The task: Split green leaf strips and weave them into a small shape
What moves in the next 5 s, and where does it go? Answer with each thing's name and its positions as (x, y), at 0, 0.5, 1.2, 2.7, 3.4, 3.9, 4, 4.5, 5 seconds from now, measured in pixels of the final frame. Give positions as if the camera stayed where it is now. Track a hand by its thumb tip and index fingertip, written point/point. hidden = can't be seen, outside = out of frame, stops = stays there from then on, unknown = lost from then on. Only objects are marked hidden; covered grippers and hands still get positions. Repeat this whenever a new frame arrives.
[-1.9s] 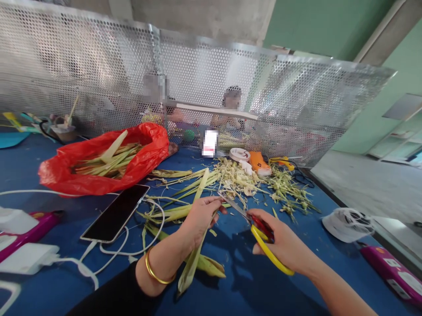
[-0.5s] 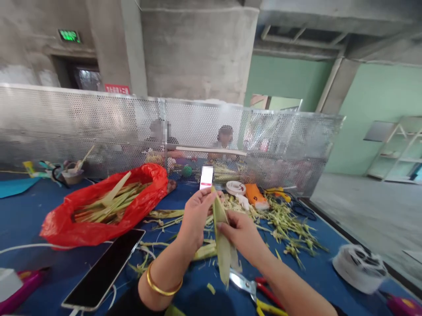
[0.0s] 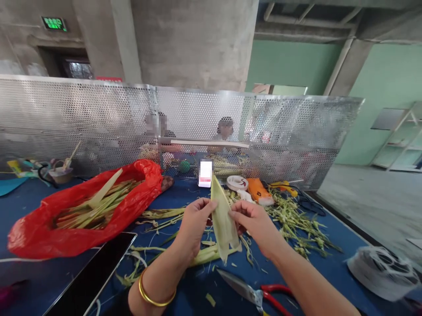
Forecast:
broad pale green leaf: (222, 219) (219, 209) (211, 201) (227, 201) (227, 204) (227, 205) (227, 205) (225, 201) (223, 197)
left hand: (222, 202)/(218, 210) (229, 209)/(226, 210) (217, 201)/(215, 204) (233, 211)/(232, 212) (234, 212)/(234, 213) (235, 212)/(234, 213) (235, 211)/(235, 211) (232, 210)/(230, 213) (226, 208)/(225, 212)
right hand: (227, 213)/(230, 217) (221, 217)/(227, 218) (218, 229)/(224, 229) (229, 211)/(232, 216) stops

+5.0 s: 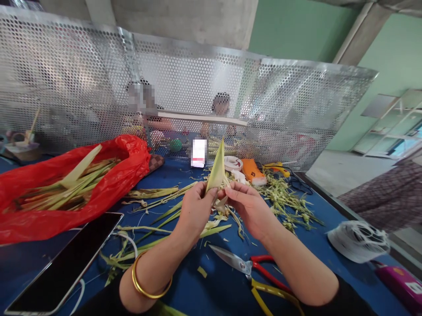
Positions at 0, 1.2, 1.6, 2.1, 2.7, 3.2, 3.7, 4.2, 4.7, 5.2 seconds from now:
broad pale green leaf: (217, 176) (215, 178) (219, 195) (215, 184) (208, 187) (209, 198) (210, 200) (216, 198) (220, 186) (214, 179)
thin pale leaf strip: hidden hidden hidden (253, 224) (287, 217) (252, 215) (249, 227) (253, 237) stops
left hand: (220, 187)/(219, 191) (221, 189)/(219, 193) (229, 190)/(225, 195) (215, 187)/(215, 196) (212, 188)/(210, 195) (216, 186)/(214, 191) (220, 188)/(216, 193) (222, 186)/(219, 195) (215, 188)/(215, 194) (211, 184)/(209, 192)
right hand: (225, 190)/(227, 195) (226, 185)/(226, 184) (226, 189)/(230, 198) (231, 193)/(236, 204) (266, 188)/(278, 207) (233, 191)/(237, 200) (238, 199)/(245, 208) (213, 200)/(222, 206) (213, 204)/(217, 208) (216, 209)/(216, 205)

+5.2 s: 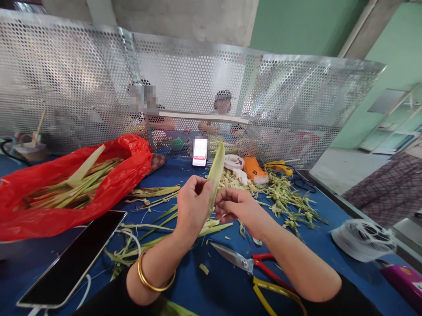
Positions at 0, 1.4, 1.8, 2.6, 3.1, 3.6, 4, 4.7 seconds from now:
broad pale green leaf: (215, 177) (216, 181) (216, 179) (222, 177) (224, 176) (219, 187) (210, 194) (209, 204)
thin pale leaf strip: hidden hidden hidden hidden hidden hidden (251, 238) (247, 225)
left hand: (212, 182)/(210, 190) (218, 185)/(215, 194) (219, 183)/(217, 193) (222, 186)/(217, 197) (223, 187)/(216, 200) (219, 186)/(218, 199) (210, 184)/(209, 196) (216, 185)/(211, 195)
right hand: (217, 207)/(217, 203) (212, 201)/(213, 204) (217, 201)/(216, 202) (218, 192)/(221, 202) (225, 187)/(230, 196) (221, 195)/(232, 205) (233, 198)/(240, 209) (247, 210)/(253, 215)

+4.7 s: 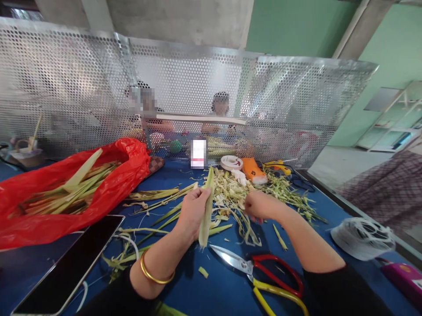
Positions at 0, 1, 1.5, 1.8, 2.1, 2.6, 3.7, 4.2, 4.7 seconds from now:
broad pale green leaf: (207, 206) (222, 190) (221, 187) (222, 182) (224, 183) hidden (223, 258) (295, 237) (304, 245)
thin pale leaf strip: (246, 226) (245, 235) (245, 235) (245, 235) (245, 235) (245, 235) hidden hidden hidden
left hand: (214, 187)/(210, 198) (224, 189)/(221, 197) (226, 189)/(221, 197) (218, 187)/(215, 193) (210, 187)/(209, 193) (209, 191)/(208, 194) (214, 229)/(213, 231) (163, 208)/(167, 209) (146, 197)/(145, 198)
right hand: (246, 211)/(252, 217) (219, 196)/(224, 198) (222, 196)/(220, 198) (227, 190)/(228, 193) (237, 189)/(238, 194) (385, 177)/(372, 202) (228, 268)/(234, 286) (295, 243)/(302, 229) (248, 202)/(247, 205)

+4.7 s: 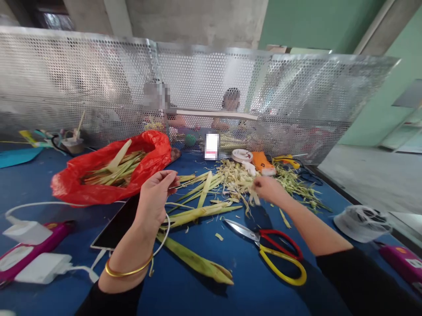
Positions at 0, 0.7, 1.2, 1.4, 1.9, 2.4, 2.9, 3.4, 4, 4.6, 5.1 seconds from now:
broad pale green leaf: (306, 219) (317, 227) stops
long tapered green leaf: hidden (192, 165) (228, 186) (224, 201) (254, 188) (246, 189) (249, 183) (244, 181) (228, 188) (233, 195) (234, 190)
long narrow green leaf: (198, 212) (198, 212) (198, 212) (198, 212) (198, 212) (208, 196) (193, 183) (194, 182) (183, 194) stops
left hand: (177, 173)/(176, 174) (178, 180)/(180, 178) (201, 192)/(205, 189) (204, 196)/(208, 193) (191, 197)/(191, 199) (195, 194)/(197, 198) (180, 183)/(182, 184) (193, 191)/(194, 195) (237, 202)/(231, 209) (254, 218)/(244, 215) (243, 211)/(237, 212)
right hand: (257, 187)/(256, 190) (243, 192)/(240, 186) (248, 194)/(247, 177) (240, 208)/(237, 211) (261, 194)/(265, 206) (257, 197)/(256, 202) (256, 194)/(258, 200) (253, 194)/(254, 199) (239, 207)/(243, 213) (241, 209)/(242, 216) (245, 203)/(244, 209)

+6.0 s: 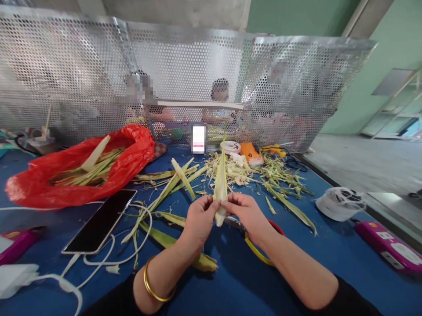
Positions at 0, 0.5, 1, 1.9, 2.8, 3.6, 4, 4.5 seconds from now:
long tapered green leaf: (221, 184) (217, 183) (220, 191) (280, 174) (257, 197) (259, 162) (216, 203) (220, 202)
narrow green leaf strip: hidden hidden hidden hidden (219, 210) (213, 217) (213, 219) (219, 220)
left hand: (224, 200)/(222, 205) (220, 198)/(218, 204) (211, 195)/(209, 199) (208, 198)/(209, 204) (213, 185)/(217, 194) (204, 182)/(208, 193) (203, 184)/(206, 193) (203, 181)/(205, 190)
right hand: (220, 202)/(225, 208) (221, 201)/(223, 207) (233, 200)/(231, 209) (369, 188)/(359, 203) (279, 210)/(268, 213) (257, 190)/(257, 191) (212, 224)/(221, 218) (217, 211)/(225, 218)

